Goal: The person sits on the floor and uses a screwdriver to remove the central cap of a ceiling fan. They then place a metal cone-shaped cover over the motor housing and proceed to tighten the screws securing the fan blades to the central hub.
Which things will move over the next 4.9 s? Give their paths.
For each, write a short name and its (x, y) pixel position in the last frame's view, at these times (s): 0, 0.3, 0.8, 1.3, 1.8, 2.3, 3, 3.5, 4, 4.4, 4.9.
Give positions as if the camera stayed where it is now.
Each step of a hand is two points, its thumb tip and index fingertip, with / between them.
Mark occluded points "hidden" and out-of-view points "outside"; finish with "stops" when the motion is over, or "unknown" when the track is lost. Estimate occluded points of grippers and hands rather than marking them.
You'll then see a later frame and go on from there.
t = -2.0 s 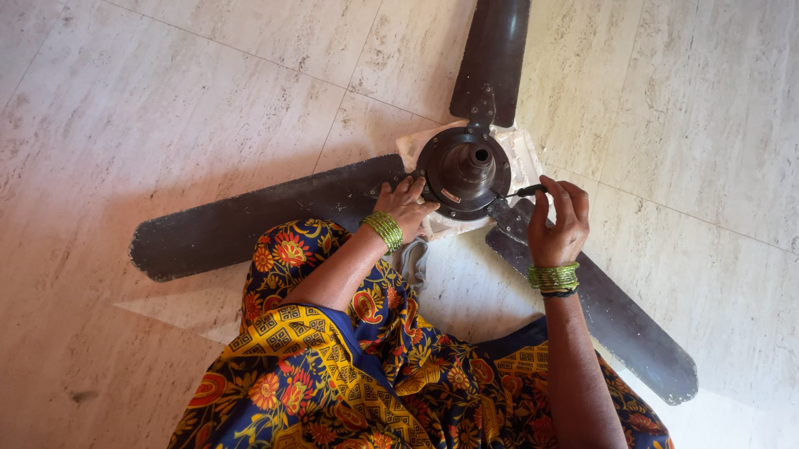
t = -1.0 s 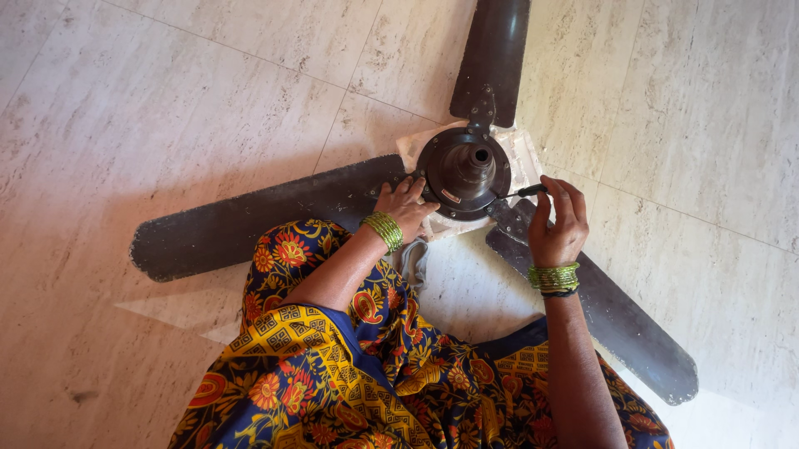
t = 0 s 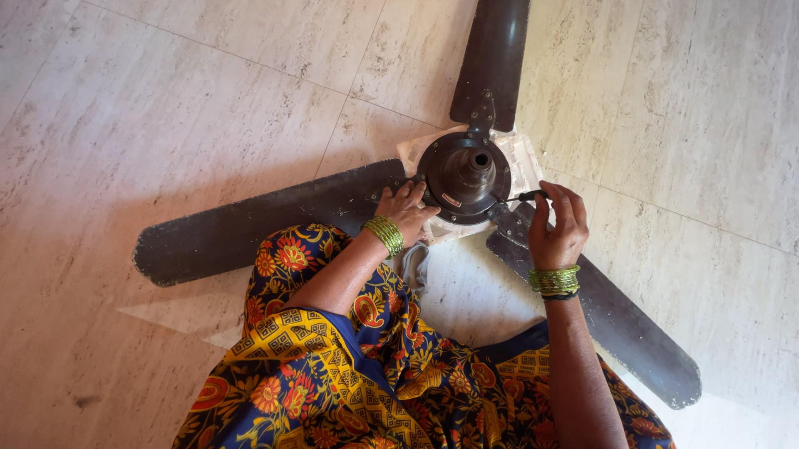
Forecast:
black-handled screwdriver: (527, 196) (525, 197) (525, 196) (544, 204) (519, 208) hidden hidden hidden hidden hidden hidden
left hand: (425, 236)/(438, 209) (425, 236)/(438, 209) (425, 235)/(438, 209) (424, 236)/(438, 210) (423, 237)/(436, 209) (427, 231)/(435, 206) (622, 428)/(615, 322) (527, 333)/(358, 331) unknown
right hand: (543, 195)/(543, 186) (539, 195)/(540, 185) (543, 197)/(541, 186) (574, 195)/(568, 179) (505, 205)/(512, 199) (503, 204)/(506, 203) (484, 239)/(487, 238) (483, 250)/(485, 248) (482, 247)/(484, 244) (481, 248)/(484, 247) (456, 265)/(456, 263)

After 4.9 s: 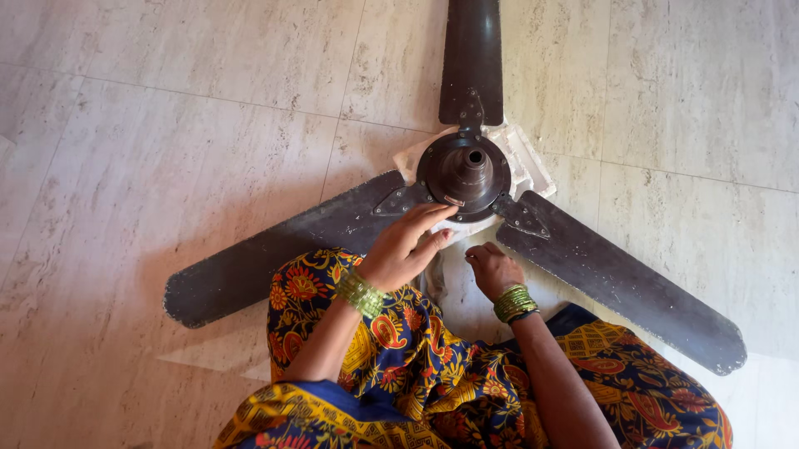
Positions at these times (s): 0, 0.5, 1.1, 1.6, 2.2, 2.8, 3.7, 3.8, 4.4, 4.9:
black-handled screwdriver: hidden (487, 280) (545, 220) (540, 209) (527, 199) (525, 198) (519, 194) (517, 195) (515, 190) (513, 189)
small metal screw: hidden hidden (499, 214) (498, 208) (496, 204) stops
left hand: (453, 237)/(460, 207) (465, 274)/(460, 250) (466, 255)/(462, 228) (451, 260)/(444, 222) (447, 267)/(445, 233) stops
right hand: (470, 260)/(470, 257) (487, 234)/(481, 225) (534, 220)/(548, 196) (537, 205)/(552, 191) (533, 200)/(540, 184) (529, 202)/(541, 178) (520, 200)/(528, 174) (521, 196)/(526, 173) (527, 188)/(525, 163) (526, 190)/(520, 175)

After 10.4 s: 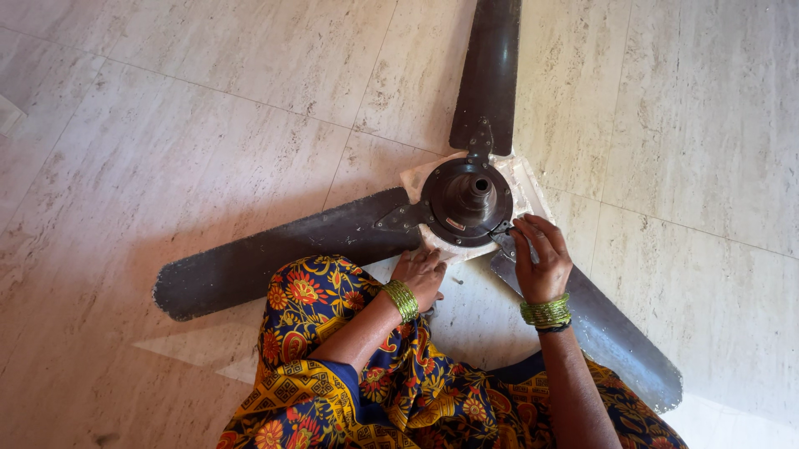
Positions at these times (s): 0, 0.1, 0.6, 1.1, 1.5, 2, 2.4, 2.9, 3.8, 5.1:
black-handled screwdriver: (507, 232) (507, 233) (514, 228) (516, 227) (510, 231) (508, 230) (513, 226) (524, 236) (504, 230) (502, 233)
right hand: (518, 232)/(520, 219) (518, 231)/(523, 220) (529, 235)/(526, 207) (528, 230)/(530, 217) (519, 232)/(523, 222) (520, 231)/(523, 223) (528, 230)/(529, 216) (520, 230)/(530, 222) (491, 236)/(499, 233) (491, 237)/(501, 232)

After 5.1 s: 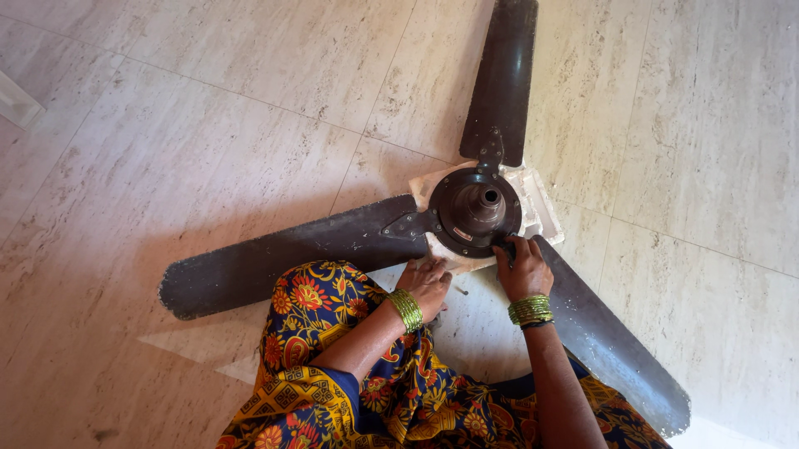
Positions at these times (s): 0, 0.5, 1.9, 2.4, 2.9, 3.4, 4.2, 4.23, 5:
black-handled screwdriver: (511, 244) (510, 246) (484, 283) (475, 290) (507, 279) (570, 280) (566, 288) (565, 288) (562, 243)
dark brown fan blade: (601, 335) (601, 335) (601, 335) (601, 335) (603, 342) (644, 367) (645, 370) (645, 370) (644, 398)
small metal screw: (499, 247) (501, 247) hidden hidden (467, 313) stops
left hand: (445, 306)/(447, 270) (444, 306)/(447, 270) (446, 303)/(448, 270) (443, 302)/(447, 268) (444, 306)/(447, 271) (443, 304)/(446, 270) (443, 305)/(445, 270) (442, 305)/(445, 270) (446, 291)/(426, 277)
right hand: (499, 248)/(509, 243) (501, 248)/(507, 244) (485, 285)/(489, 280) (475, 292)/(481, 289) (509, 288)/(519, 276) (570, 289)/(578, 281) (566, 301)/(578, 288) (566, 301)/(578, 288) (551, 239)/(566, 232)

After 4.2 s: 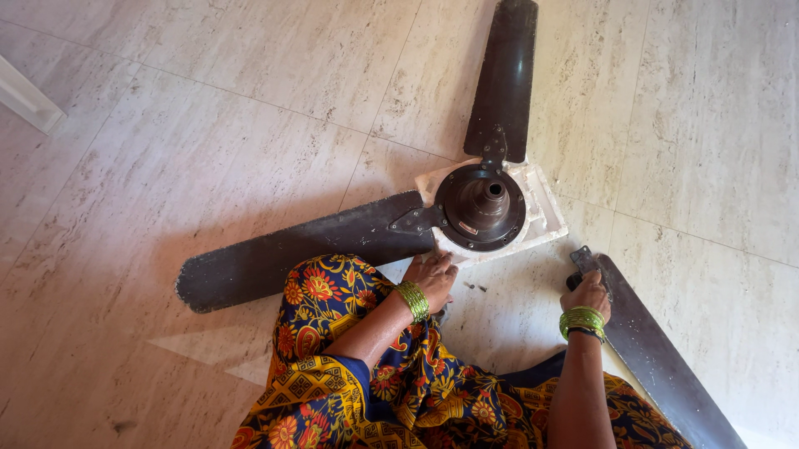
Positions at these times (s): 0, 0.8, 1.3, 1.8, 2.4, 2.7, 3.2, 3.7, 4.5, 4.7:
black-handled screwdriver: (574, 282) (569, 235) (558, 248) (547, 283) (556, 287) (489, 299) (534, 293) (533, 298) (526, 295) (514, 293)
dark brown ceiling fan: (479, 207) (480, 209) (477, 217) (482, 216) (484, 221) (484, 221) (484, 221) (485, 224) (489, 217) (489, 214)
dark brown fan blade: (655, 358) (651, 378) stops
white foam packing block: (489, 212) (490, 216) (487, 223) (491, 226) (491, 232) (491, 232) (491, 232) (492, 239) (495, 233) (493, 230)
left hand: (451, 298)/(453, 264) (454, 285)/(434, 272) (444, 277)/(420, 254) (426, 248)/(414, 214) (441, 274)/(437, 268) (433, 303)/(432, 302) (448, 288)/(445, 280) (449, 269)/(438, 251) (466, 285)/(458, 282) (430, 242)/(430, 240)
right hand: (575, 294)/(587, 281) (558, 232)/(572, 225) (553, 252)/(562, 253) (528, 279)/(548, 280) (535, 279)/(552, 281) (483, 303)/(491, 295) (524, 280)/(534, 286) (525, 291)/(536, 301) (511, 287)/(532, 292) (499, 286)/(516, 295)

